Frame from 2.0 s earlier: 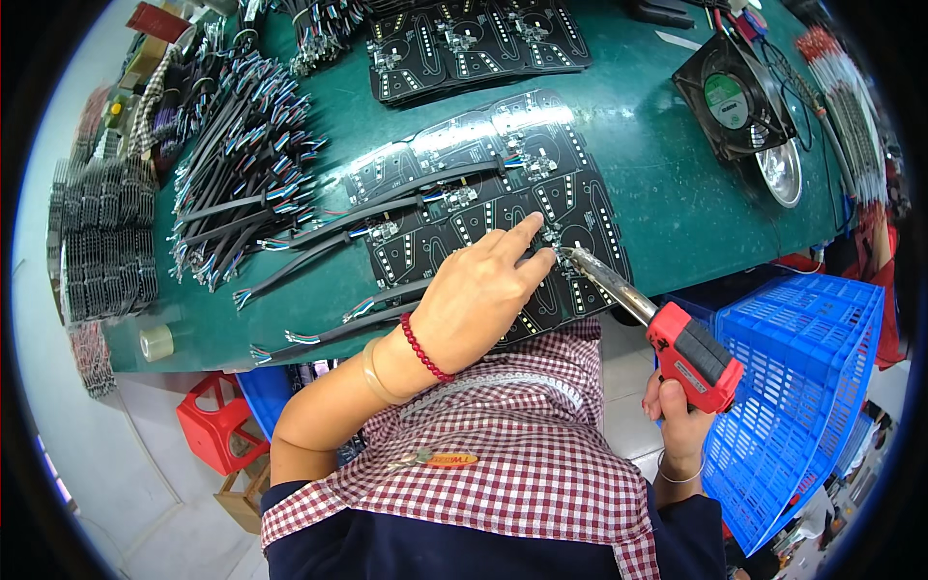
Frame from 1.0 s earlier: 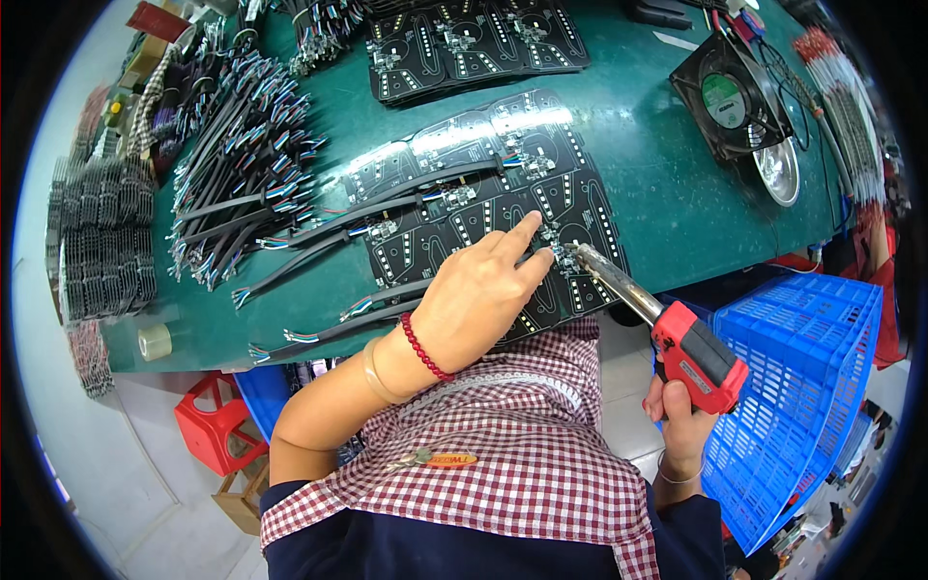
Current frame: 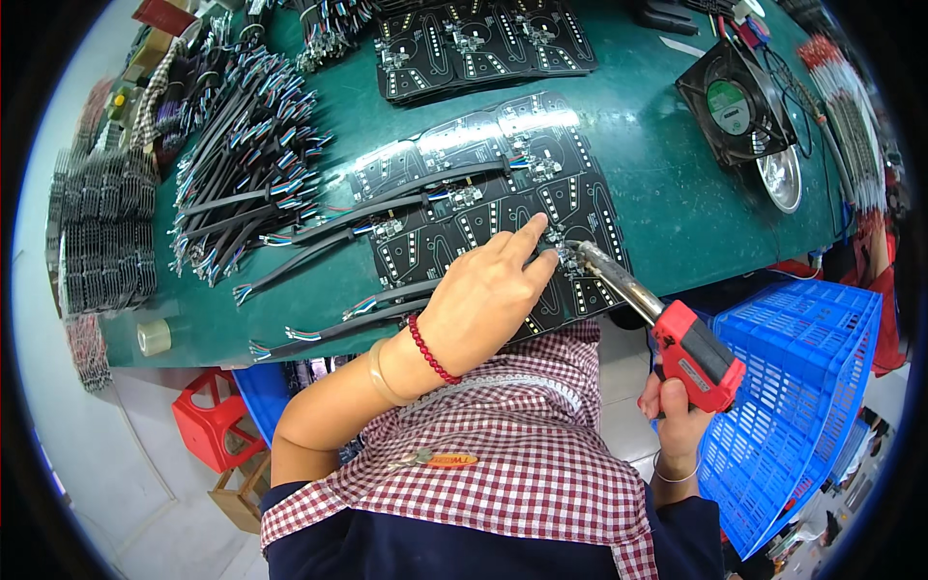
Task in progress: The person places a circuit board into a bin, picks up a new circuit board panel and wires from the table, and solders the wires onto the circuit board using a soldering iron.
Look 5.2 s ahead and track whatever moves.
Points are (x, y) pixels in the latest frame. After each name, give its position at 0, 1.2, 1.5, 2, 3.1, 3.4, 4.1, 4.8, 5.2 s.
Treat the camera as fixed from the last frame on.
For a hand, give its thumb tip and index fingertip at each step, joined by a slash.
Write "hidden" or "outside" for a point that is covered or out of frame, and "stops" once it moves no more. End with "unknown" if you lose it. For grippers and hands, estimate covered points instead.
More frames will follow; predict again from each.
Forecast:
red soldering gun: (687, 349) (690, 349) (682, 348) (701, 353) (697, 356) (695, 351) (692, 345) (702, 343) (701, 327)
right hand: (664, 381)/(656, 358) (675, 380)/(667, 352) (665, 379)/(659, 352) (684, 386)/(674, 356) (684, 389)/(673, 366) (685, 384)/(675, 362) (670, 381)/(673, 347) (684, 380)/(686, 347) (688, 365)/(682, 340)

